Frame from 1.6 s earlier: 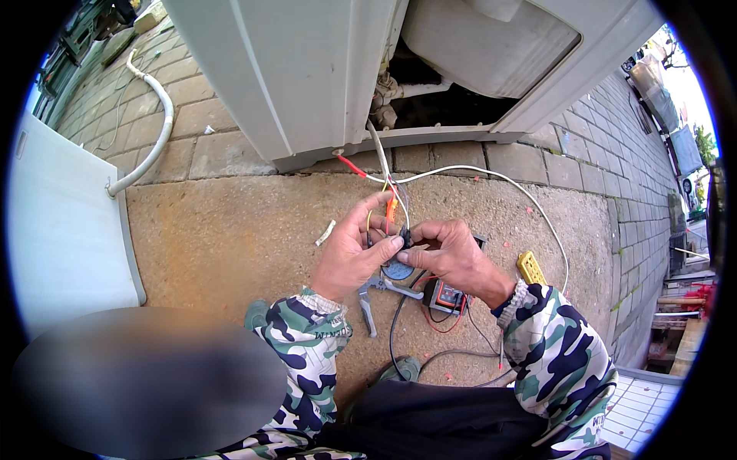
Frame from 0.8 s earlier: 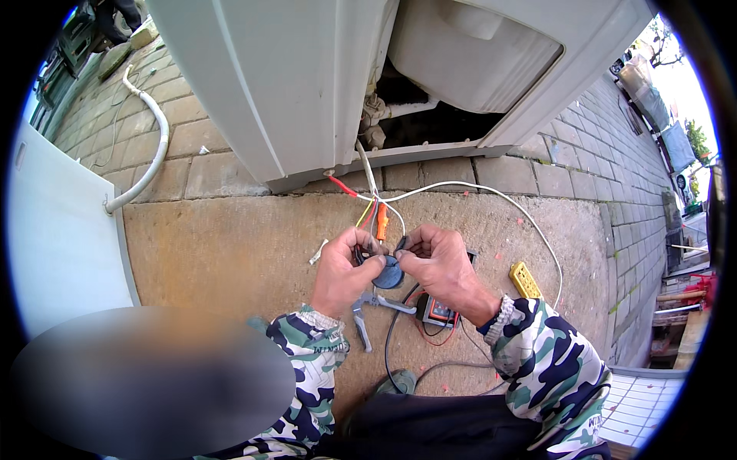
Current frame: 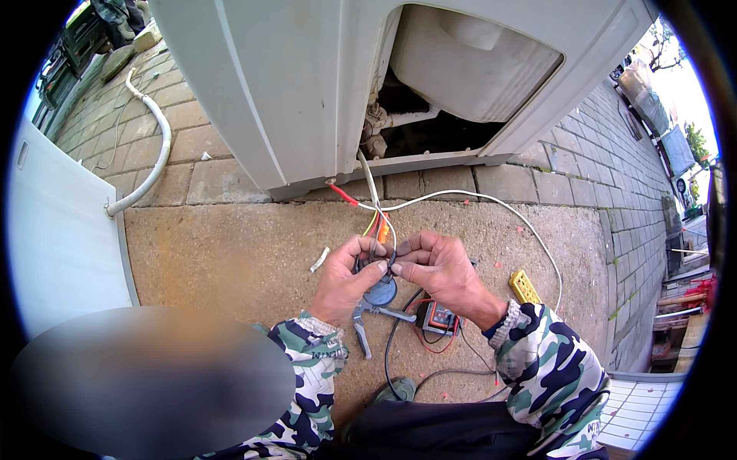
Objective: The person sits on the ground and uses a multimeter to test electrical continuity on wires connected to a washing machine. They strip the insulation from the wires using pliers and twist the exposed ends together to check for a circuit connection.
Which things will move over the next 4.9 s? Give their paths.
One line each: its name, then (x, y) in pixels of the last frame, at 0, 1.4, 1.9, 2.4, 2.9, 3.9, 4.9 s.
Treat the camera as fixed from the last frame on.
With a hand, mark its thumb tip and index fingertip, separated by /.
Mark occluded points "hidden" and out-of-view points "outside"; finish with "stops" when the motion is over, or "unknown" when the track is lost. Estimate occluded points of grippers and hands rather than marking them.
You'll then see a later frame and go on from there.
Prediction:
blue-grey cylindrical capacitor: (380, 290) (380, 284) (383, 288) (385, 289) (386, 289) (389, 288) (400, 291)
left hand: (386, 265)/(384, 252) (376, 253)/(375, 233) (391, 262)/(395, 251) (388, 266)/(385, 264) (391, 272)/(383, 272) (388, 264)/(390, 251) (397, 279)/(401, 253)
right hand: (397, 269)/(397, 256) (398, 268)/(400, 267) (400, 268)/(394, 269) (398, 276)/(402, 275) (396, 280)/(408, 272) (404, 263)/(398, 265) (413, 277)/(406, 261)

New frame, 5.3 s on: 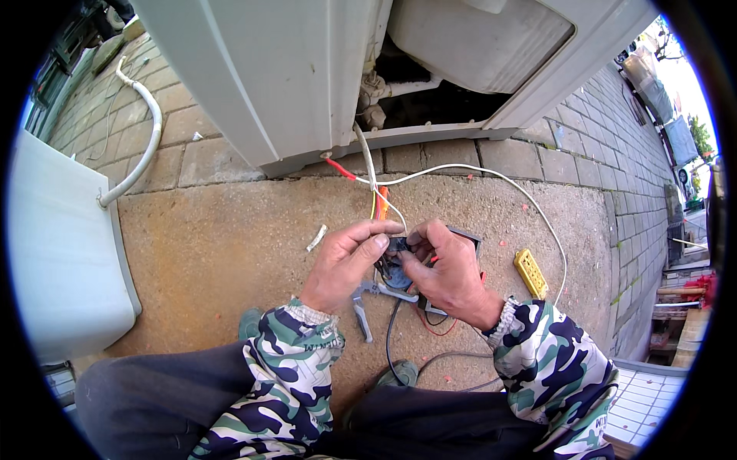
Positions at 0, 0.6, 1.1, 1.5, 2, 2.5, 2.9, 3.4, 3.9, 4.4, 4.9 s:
bundle of colored wires in grey sheath: (378, 204) (375, 208) (376, 206) (383, 205) (374, 206) (377, 203) (376, 206) (370, 208) (358, 203) (369, 201) (366, 200)
blue-grey cylindrical capacitor: (396, 274) (387, 282) (387, 290) (394, 295) (406, 276) (407, 273) (388, 281) (385, 280) (378, 281) (389, 270) (390, 266)
left hand: (388, 244)/(398, 227) (398, 263)/(399, 242) (396, 258)/(398, 241) (400, 261)/(407, 247) (397, 252)/(397, 251) (389, 243)/(398, 241) (403, 262)/(390, 225) (395, 253)/(390, 218) (384, 231)/(380, 216) (382, 232)/(383, 209) (377, 244)/(386, 224)
right hand: (406, 255)/(415, 240) (405, 250)/(406, 245) (409, 239)/(409, 245) (422, 230)/(420, 240) (414, 263)/(412, 251) (416, 255)/(411, 240) (411, 252)/(402, 250) (418, 238)/(413, 242) (417, 240)/(429, 242) (404, 257)/(401, 252) (405, 252)/(402, 250)

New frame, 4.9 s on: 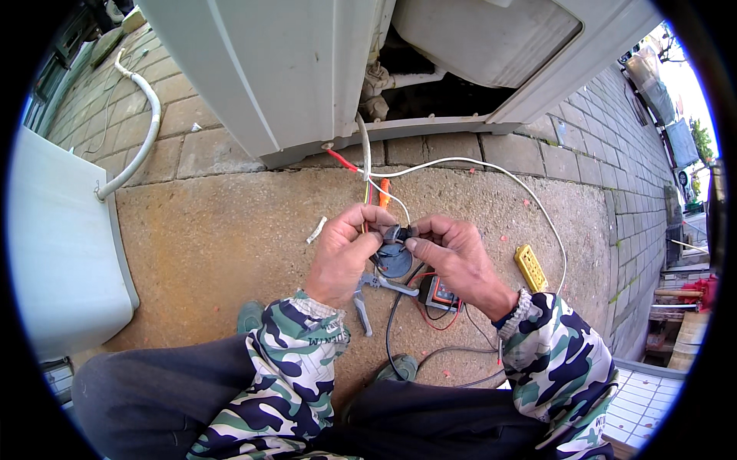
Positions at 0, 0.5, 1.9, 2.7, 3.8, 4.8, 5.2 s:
strip of black electrical tape: (402, 233) (399, 238) (424, 230) (424, 226) (404, 239) (405, 250) (410, 248)
left hand: (381, 237)/(390, 217) (398, 244)/(398, 234) (409, 248)/(395, 209) (405, 244)/(395, 202) (398, 225)/(395, 203) (403, 237)/(397, 211) (402, 234)/(395, 214)
right hand: (410, 246)/(406, 244) (410, 247)/(405, 241) (429, 217)/(425, 230) (441, 207)/(437, 220) (405, 246)/(406, 243) (409, 246)/(405, 230) (400, 258)/(404, 233)

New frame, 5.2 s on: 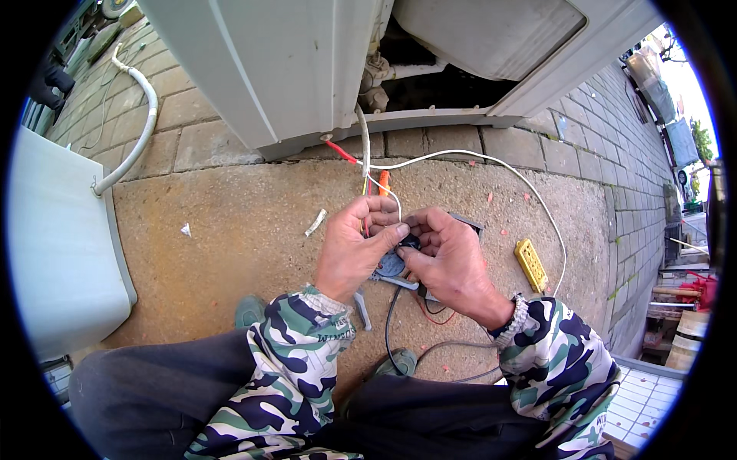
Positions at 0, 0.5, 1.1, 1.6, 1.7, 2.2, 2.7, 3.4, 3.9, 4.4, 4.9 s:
bundle of colored wires in grey sheath: (368, 187) (382, 193) (387, 195) (366, 193) (364, 194) (365, 192) (374, 189) stops
blue-grey cylindrical capacitor: (390, 263) (390, 273) (387, 283) (367, 278) (369, 279) (366, 277) (376, 276) (376, 282) (377, 272) stops
strip of black electrical tape: (410, 242) (416, 240) (430, 227) (458, 214) (415, 237) hidden hidden hidden hidden hidden hidden
left hand: (402, 228)/(395, 207) (412, 253)/(402, 238) (409, 247)/(409, 238) (370, 238)/(376, 223) (372, 241)/(377, 223) (369, 228)/(380, 224) (384, 228)/(395, 218) (380, 232)/(394, 223) (386, 232)/(391, 228) (385, 229)/(396, 228) (380, 221)/(392, 222)
right hand: (400, 253)/(404, 226) (426, 238)/(423, 231) (450, 214)/(446, 208) (478, 220)/(466, 211) (451, 236)/(437, 228) (428, 239)/(411, 215) (397, 247)/(393, 240) (394, 250)/(391, 253) (401, 235)/(402, 251) (404, 231)/(399, 257) (413, 218)/(408, 252)

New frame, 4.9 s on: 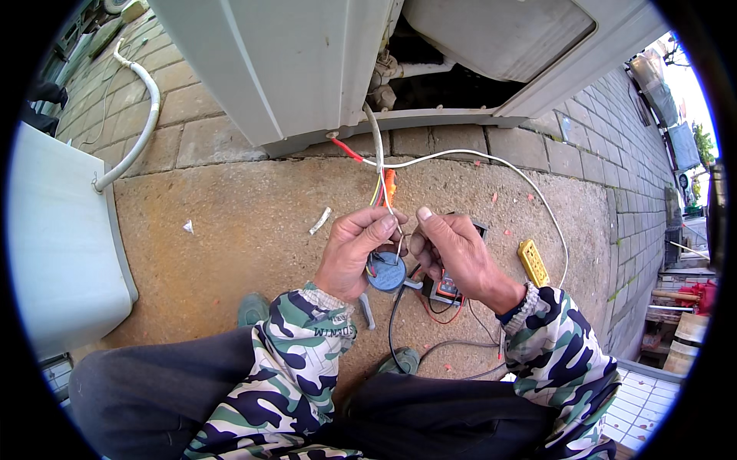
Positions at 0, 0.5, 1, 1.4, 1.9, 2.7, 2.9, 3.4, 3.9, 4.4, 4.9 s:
bundle of colored wires in grey sheath: (381, 187) (382, 188) (380, 183) (374, 181) (361, 178) (373, 180) (379, 182) (384, 184) (384, 187) (379, 190) (376, 189)
blue-grey cylindrical capacitor: (386, 273) (388, 273) (395, 266) (400, 269) (393, 249) (408, 245) (403, 258) (395, 264) (405, 262) (404, 262) (410, 259)
left hand: (388, 219)/(400, 220) (393, 220)/(404, 222) (392, 216)/(403, 211) (383, 205)/(392, 204) (356, 193)/(364, 173) (395, 237)/(400, 222) (391, 243)/(399, 229) (396, 245)/(404, 242) (401, 244)/(408, 230) (402, 241)/(402, 238) (404, 242)/(407, 239)
right hand: (421, 216)/(415, 251) (412, 232)/(419, 252) (396, 248)/(404, 249) (398, 250)/(411, 256) (408, 241)/(412, 245) (435, 241)/(429, 255) (444, 233)/(432, 256) (407, 238)/(404, 234) (417, 252)/(417, 248) (415, 257)/(413, 254) (417, 248)/(423, 244)

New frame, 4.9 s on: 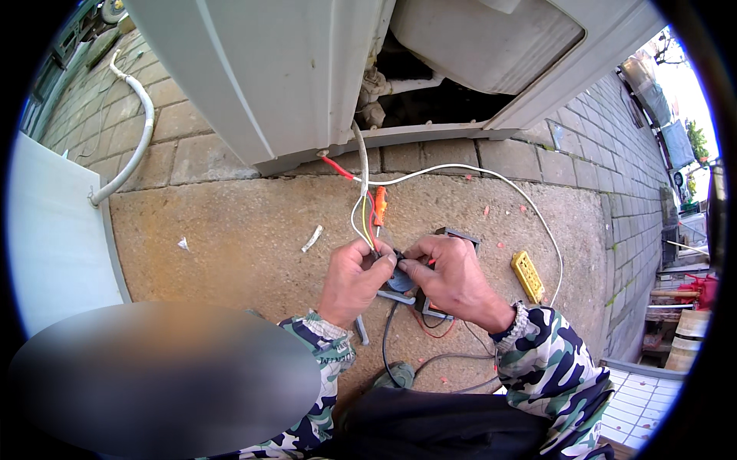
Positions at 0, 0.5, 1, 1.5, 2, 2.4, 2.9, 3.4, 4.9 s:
bundle of colored wires in grey sheath: (365, 208) (371, 208) (372, 208) (375, 211) (380, 216) (367, 213) (370, 212) (378, 220) (373, 217)
blue-grey cylindrical capacitor: (400, 277) (392, 279) (387, 283) (390, 290) (389, 293) (391, 289) (389, 282) (393, 297) (392, 293)
left hand: (394, 260)/(397, 258) (371, 246)/(378, 231) (401, 266)/(399, 247) (406, 275)/(404, 252) (399, 268)/(403, 256) (387, 268)/(388, 265) (384, 255)/(394, 245) (398, 275)/(406, 259) (412, 287)/(399, 259)
right hand: (407, 267)/(413, 262) (408, 265)/(405, 269) (408, 260)/(408, 255) (415, 252)/(408, 260) (410, 259)/(410, 257) (398, 277)/(402, 257) (409, 260)/(407, 259) (405, 262)/(405, 264) (411, 263)/(406, 265)

